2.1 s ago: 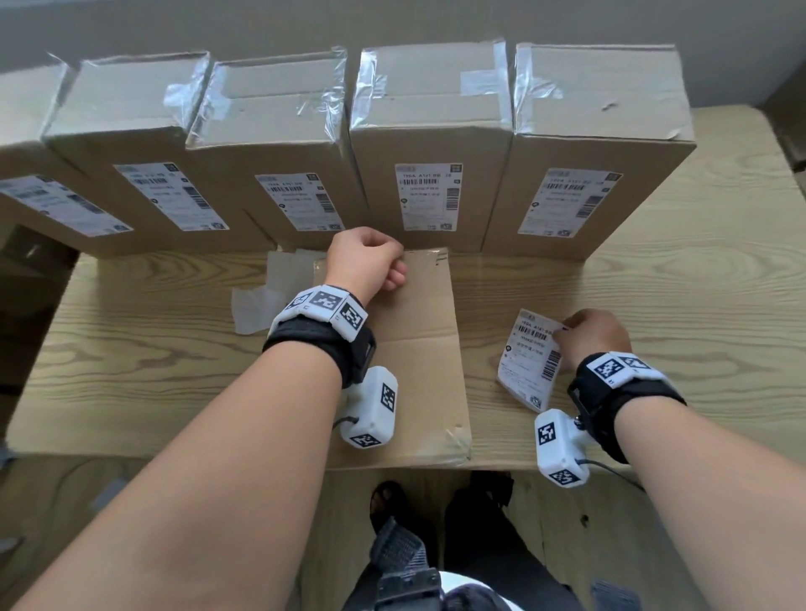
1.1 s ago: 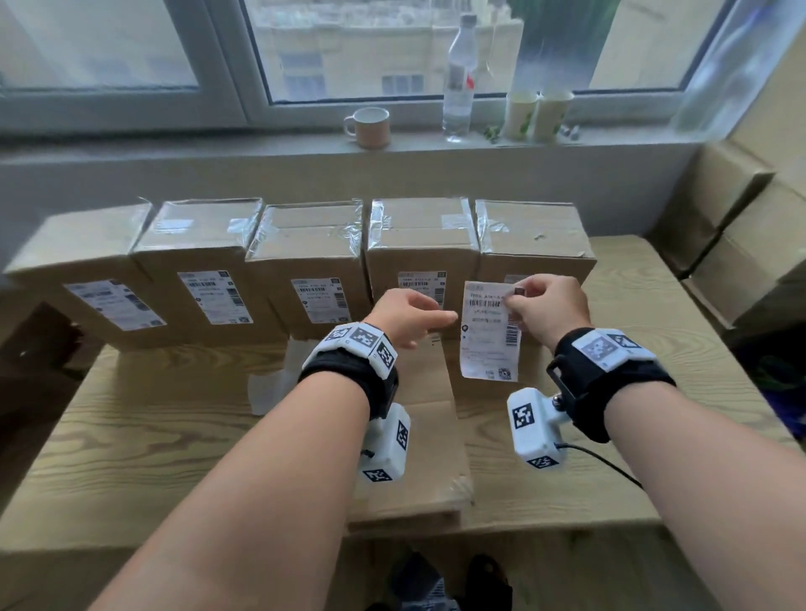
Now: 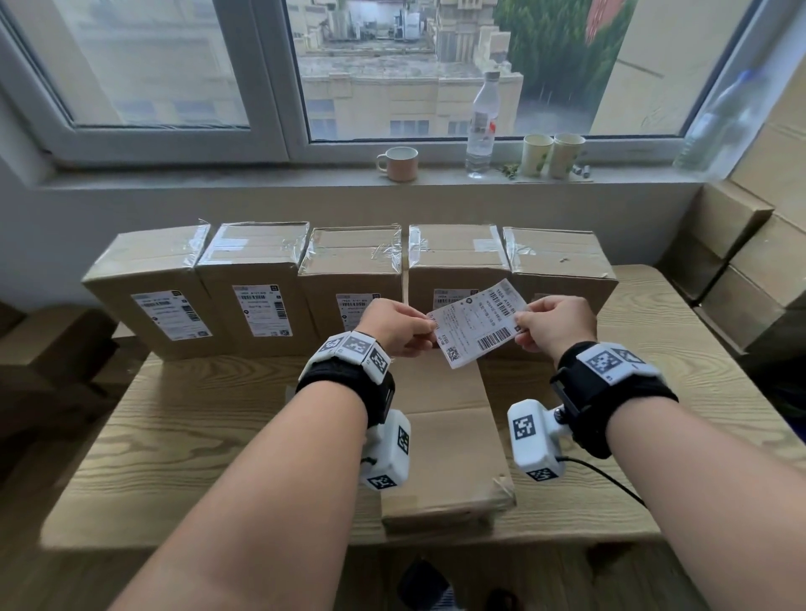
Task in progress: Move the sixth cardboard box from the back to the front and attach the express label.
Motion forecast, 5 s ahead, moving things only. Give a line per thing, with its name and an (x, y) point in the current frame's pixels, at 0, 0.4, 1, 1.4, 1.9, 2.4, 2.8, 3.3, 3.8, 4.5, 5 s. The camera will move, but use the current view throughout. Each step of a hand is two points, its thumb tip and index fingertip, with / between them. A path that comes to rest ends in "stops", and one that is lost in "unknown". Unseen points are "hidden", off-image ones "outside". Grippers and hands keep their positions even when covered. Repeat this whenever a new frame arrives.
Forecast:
white express label: (479, 324) (483, 331) (460, 351) (452, 347) (456, 343) (458, 336) (447, 331) (429, 307) (416, 311) (405, 298) (414, 320)
translucent label backing paper: hidden hidden hidden hidden (441, 344) (428, 337) (397, 338) (352, 415) (352, 415) hidden hidden
left hand: (431, 326)/(432, 329) (437, 333)/(441, 336) (450, 322)/(456, 330) (447, 326)/(447, 328) (429, 331)/(444, 327) (422, 336)/(432, 328) (370, 329)/(386, 329) (307, 352)/(301, 355) (344, 347)/(354, 346) (389, 308)/(386, 315) (388, 320)/(390, 319)
right hand: (517, 314)/(519, 318) (527, 321)/(535, 298) (455, 337)/(455, 336) (454, 331)/(453, 340) (470, 325)/(468, 316) (459, 330)/(465, 326) (459, 324)/(468, 296) (425, 307)/(433, 288) (414, 310)/(425, 299) (414, 319)/(415, 317) (422, 315)/(435, 321)

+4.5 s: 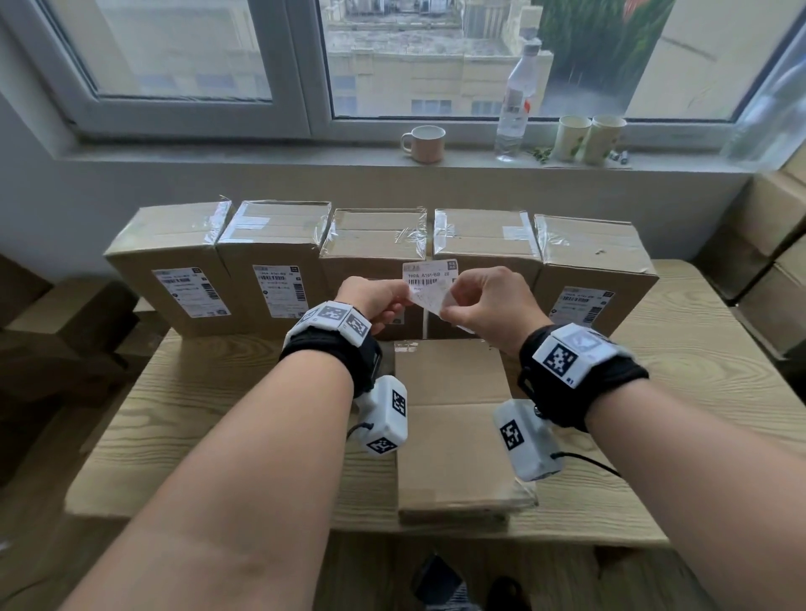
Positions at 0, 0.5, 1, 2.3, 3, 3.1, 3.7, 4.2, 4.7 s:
white express label: (431, 286) (439, 310) (460, 333) (457, 390) (456, 393) (457, 396) stops
left hand: (413, 295)/(410, 303) (412, 308)/(414, 307) (433, 340)/(419, 321) (450, 426)/(439, 388) (449, 429)/(440, 391) (449, 431)/(439, 391) (445, 410)/(424, 364) (443, 388)/(405, 328) (448, 358)/(415, 342)
right hand: (440, 309)/(442, 307) (449, 305)/(463, 313) (484, 341)/(478, 336) (474, 413)/(487, 352) (473, 410)/(478, 376) (470, 413)/(480, 378) (460, 411)/(486, 384) (469, 380)/(490, 367) (460, 354)/(488, 344)

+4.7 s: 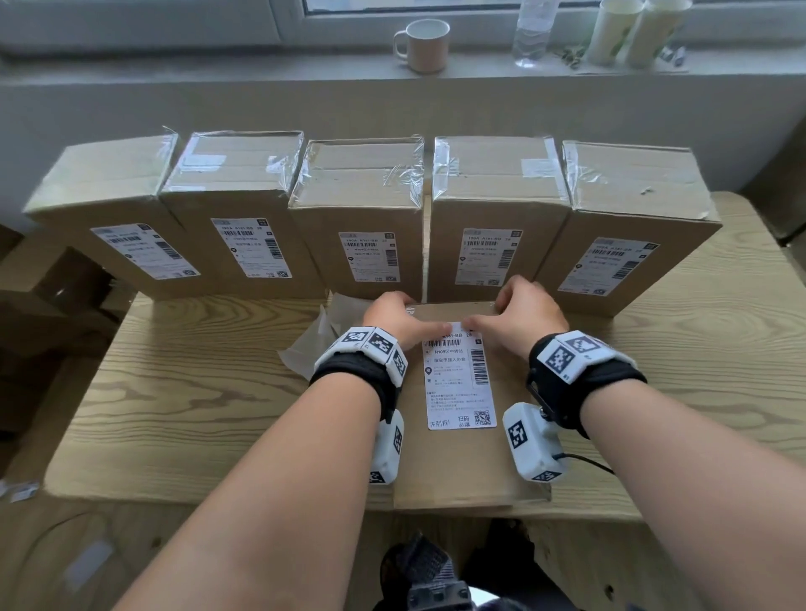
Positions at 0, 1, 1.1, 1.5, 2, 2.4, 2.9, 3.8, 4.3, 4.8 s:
cardboard box: (461, 401) (458, 401) (459, 402) (464, 402) (501, 386) (543, 366) (760, 402) (787, 273) (752, 244) (770, 239)
white express label: (457, 375) (459, 378) (459, 379) (464, 384) (510, 376) (555, 373) outside outside (777, 279) (785, 279)
left hand: (450, 327)/(412, 305) (444, 361)/(393, 313) (440, 367)/(396, 321) (448, 362)/(397, 348) (455, 246)/(436, 295) (503, 254)/(490, 283) (750, 257)/(695, 296) (776, 218)/(748, 205) (669, 203)/(664, 189) (652, 209)/(665, 183)
right hand: (465, 323)/(498, 310) (465, 355)/(509, 317) (470, 362)/(510, 325) (473, 360)/(514, 362) (594, 265)/(587, 320) (657, 268)/(633, 319) outside outside (803, 230)/(796, 200) (803, 209)/(778, 184)

